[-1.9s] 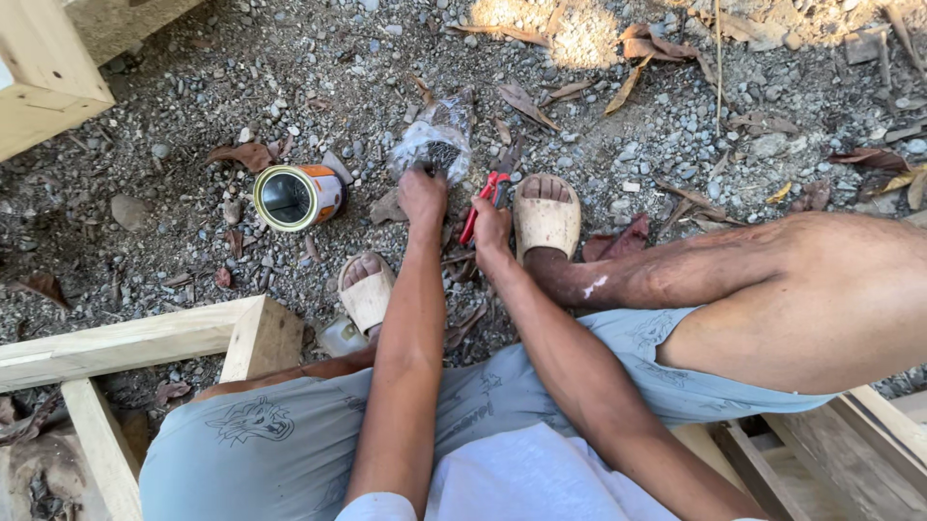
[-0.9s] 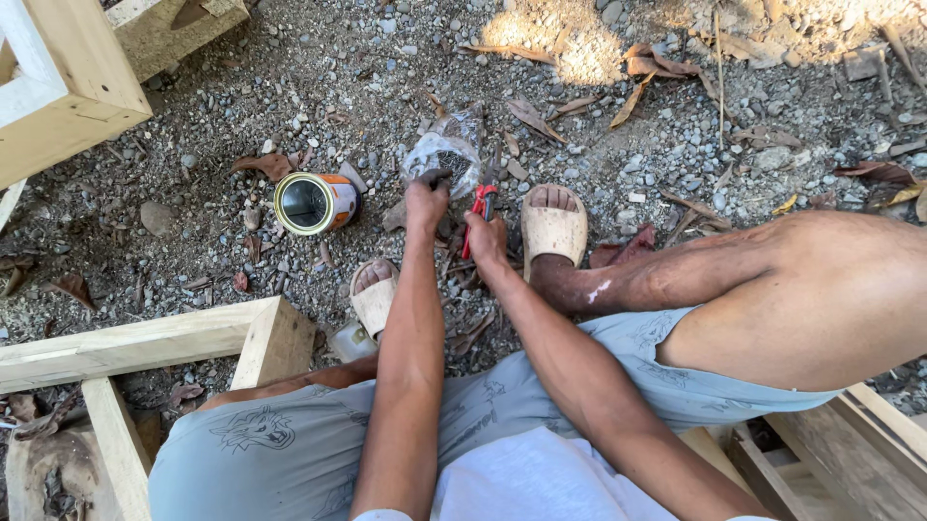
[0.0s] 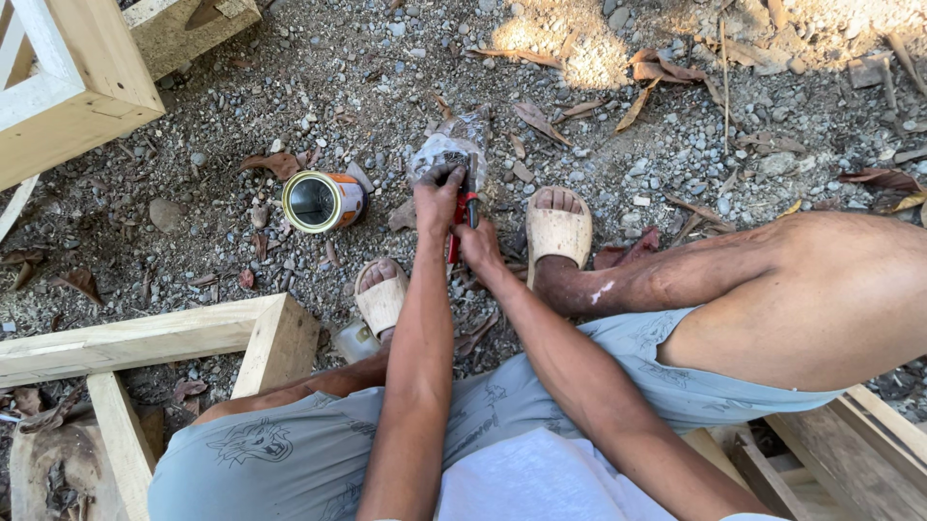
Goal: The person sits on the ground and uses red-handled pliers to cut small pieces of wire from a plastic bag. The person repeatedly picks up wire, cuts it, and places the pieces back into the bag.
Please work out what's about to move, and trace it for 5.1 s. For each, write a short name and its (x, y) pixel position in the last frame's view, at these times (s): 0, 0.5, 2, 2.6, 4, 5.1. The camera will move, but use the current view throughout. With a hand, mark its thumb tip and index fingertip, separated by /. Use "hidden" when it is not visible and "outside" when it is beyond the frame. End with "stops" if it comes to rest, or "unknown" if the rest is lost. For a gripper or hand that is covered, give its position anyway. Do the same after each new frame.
red-handled pliers: (465, 207) (469, 204) (491, 191) (502, 201) (497, 227) (468, 224)
bunch of dark wire pieces: (443, 172) (446, 169) (432, 152) (313, 198) hidden hidden
left hand: (461, 171)/(460, 166) (462, 170)/(460, 165) (443, 146)/(440, 144) (330, 196)/(323, 193) (439, 209)/(438, 199) (441, 189)/(436, 181)
right hand: (457, 227)/(454, 229) (457, 222)/(453, 222) (478, 199)/(470, 214) (489, 206)/(480, 217) (487, 229)/(483, 244) (460, 233)/(460, 248)

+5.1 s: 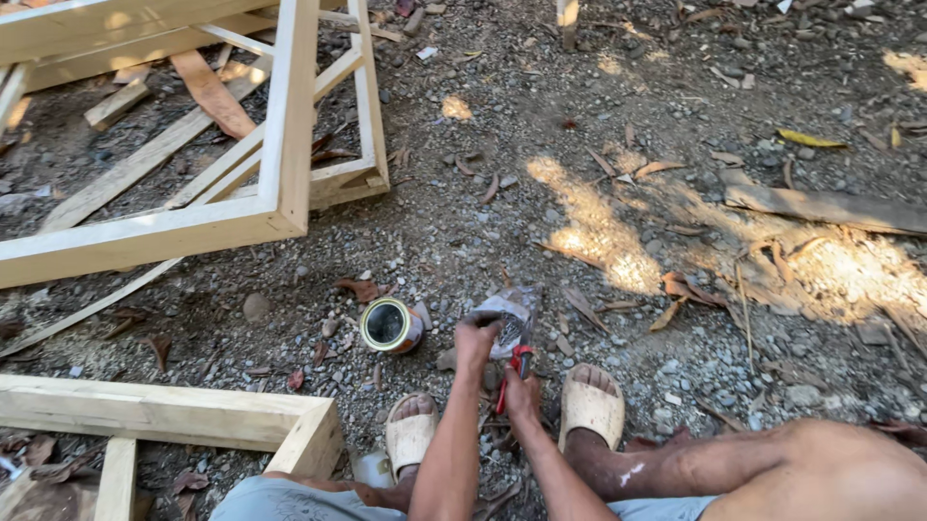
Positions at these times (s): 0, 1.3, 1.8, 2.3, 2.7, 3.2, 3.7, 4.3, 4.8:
red-handled pliers: (517, 360) (510, 343) (508, 335) (512, 333) (514, 334) (513, 333) (515, 340) (542, 353) (544, 358)
bunch of dark wire pieces: (482, 318) (486, 311) (494, 296) (500, 298) (501, 298) (503, 299) (503, 301) hidden hidden
left hand: (501, 324)/(498, 316) (500, 312)/(501, 306) (505, 299)/(503, 293) (509, 303)/(507, 297) (512, 305)/(511, 299) (513, 306)/(513, 300) (511, 307)/(513, 299) (410, 313)/(384, 308) (500, 339)/(495, 325)
right hand: (508, 366)/(505, 380) (499, 353)/(498, 359) (499, 350)/(498, 349) (502, 354)/(502, 349) (504, 354)/(505, 346) (502, 346)/(495, 353) (504, 344)/(499, 354) (528, 350)/(529, 357) (531, 362)/(525, 372)

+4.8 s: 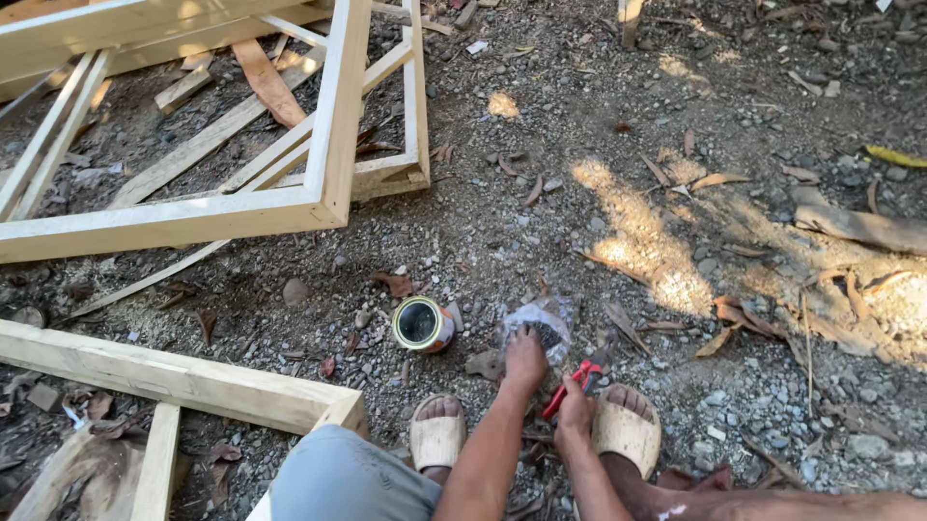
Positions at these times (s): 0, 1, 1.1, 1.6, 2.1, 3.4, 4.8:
red-handled pliers: (584, 373) (565, 380) (566, 380) (567, 379) (566, 379) (600, 378) (598, 375)
bunch of dark wire pieces: hidden (527, 334) (529, 335) (523, 336) (529, 337) (555, 356) (554, 358)
left hand: (539, 347)/(535, 333) (541, 333)/(538, 328) (544, 336)/(542, 332) (540, 335)/(539, 334) (548, 339)/(546, 335) (566, 373)/(566, 367) (565, 372)/(559, 369)
right hand: (569, 375)/(562, 385) (555, 380)/(548, 395) (555, 380)/(547, 394) (553, 379)/(547, 397) (554, 379)/(546, 393) (577, 377)/(586, 373) (573, 376)/(591, 364)

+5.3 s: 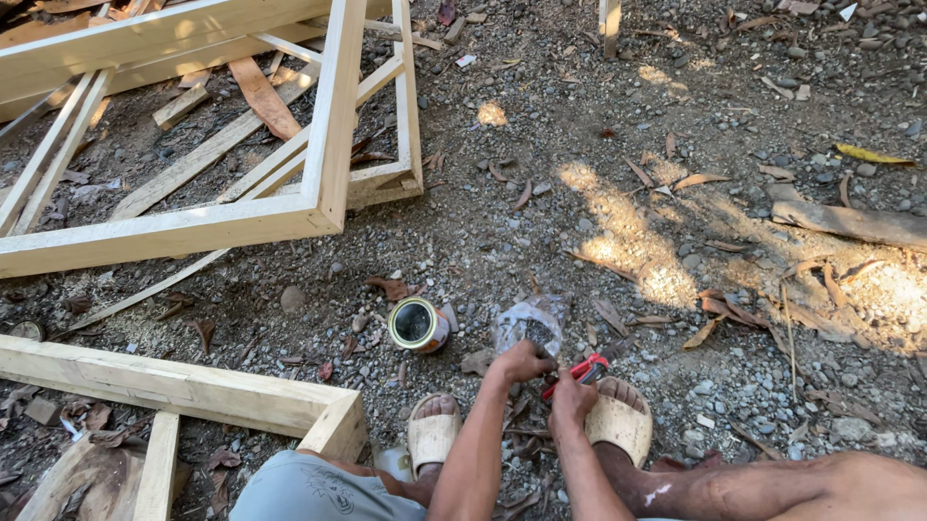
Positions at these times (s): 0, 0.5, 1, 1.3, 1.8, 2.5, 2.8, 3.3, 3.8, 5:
red-handled pliers: (585, 369) (589, 371) (587, 373) (584, 372) (542, 361) (530, 357) (532, 358) (531, 341) (533, 340) (541, 344)
bunch of dark wire pieces: (543, 353) (550, 354) (548, 356) (546, 357) (519, 325) (511, 321) (513, 325) (514, 307) (520, 306) (533, 310)
left hand: (553, 369)/(550, 366) (557, 371)/(558, 364) (554, 371)/(554, 362) (552, 368)/(549, 363) (537, 333)/(536, 333) (525, 325)/(526, 326) (525, 323)/(527, 324) (525, 312)/(524, 310) (531, 311)/(530, 307) (543, 316)/(542, 311)
right hand: (564, 369)/(571, 366) (570, 370)/(569, 373) (567, 369)/(565, 373) (565, 368)/(563, 373) (532, 370)/(531, 374) (520, 374)/(519, 371) (522, 377)/(519, 371) (521, 363)/(522, 354) (521, 361)/(526, 349) (526, 358)/(520, 360)

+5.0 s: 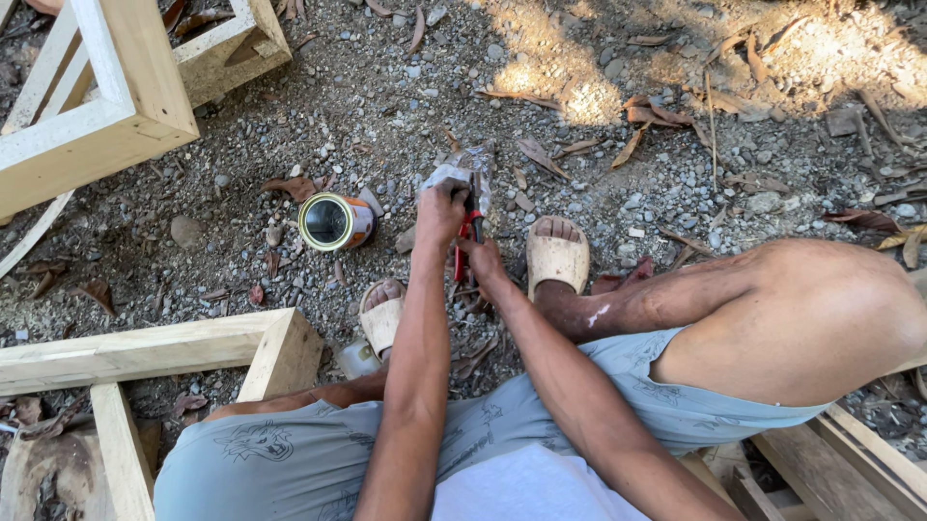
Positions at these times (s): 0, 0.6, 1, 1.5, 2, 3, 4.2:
red-handled pliers: (472, 220) (490, 213) (524, 216) (512, 218) (509, 223) (503, 206) (461, 221)
bunch of dark wire pieces: (452, 187) (461, 180) (320, 211) hidden hidden hidden hidden
left hand: (463, 191)/(463, 185) (475, 187)/(474, 179) (326, 202)/(316, 208) (450, 202)/(441, 200) (455, 202)/(445, 200) (457, 201)/(457, 194) (448, 192)/(448, 184)
right hand: (459, 239)/(455, 242) (475, 225)/(471, 241) (509, 213)/(502, 225) (501, 218)/(496, 228) (496, 225)/(494, 237) (482, 225)/(487, 228) (454, 244)/(454, 242)

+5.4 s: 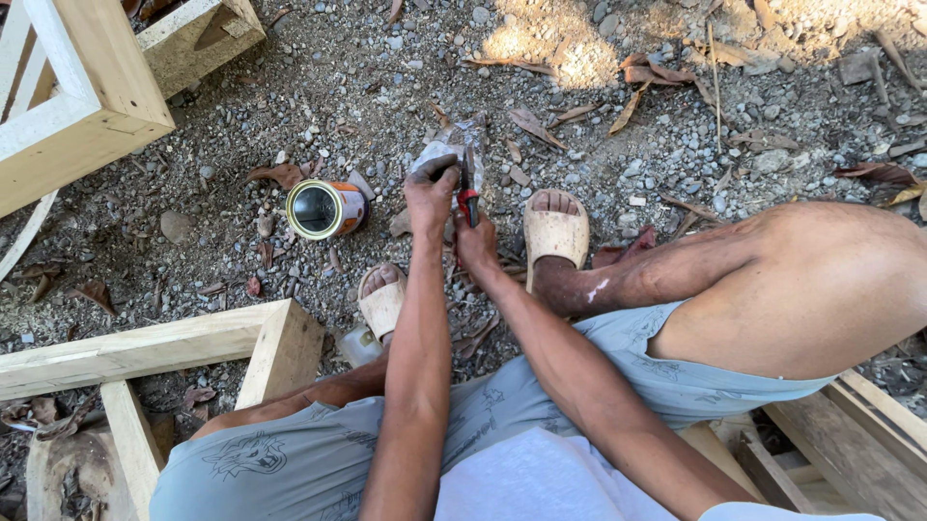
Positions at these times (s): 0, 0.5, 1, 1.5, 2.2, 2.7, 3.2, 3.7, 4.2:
red-handled pliers: (468, 200) (486, 190) (494, 194) (491, 184) (520, 189) (522, 197) (520, 201) (482, 198) (454, 200)
bunch of dark wire pieces: (437, 168) (402, 171) (305, 216) (426, 173) (462, 194) (477, 206) (478, 208) (433, 184) (415, 171)
left hand: (454, 170)/(452, 157) (416, 172)/(413, 160) (321, 207)/(307, 206) (445, 171)/(434, 161) (480, 205)/(479, 194) (483, 217)/(488, 210) (488, 213)/(490, 209) (451, 193)/(450, 182) (432, 180)/(423, 165)
right hand: (458, 211)/(457, 226) (473, 202)/(473, 209) (480, 203)/(475, 216) (465, 203)/(472, 200) (490, 209)/(502, 199) (494, 218)/(506, 215) (493, 220)/(502, 219) (474, 218)/(475, 218) (453, 227)/(454, 226)

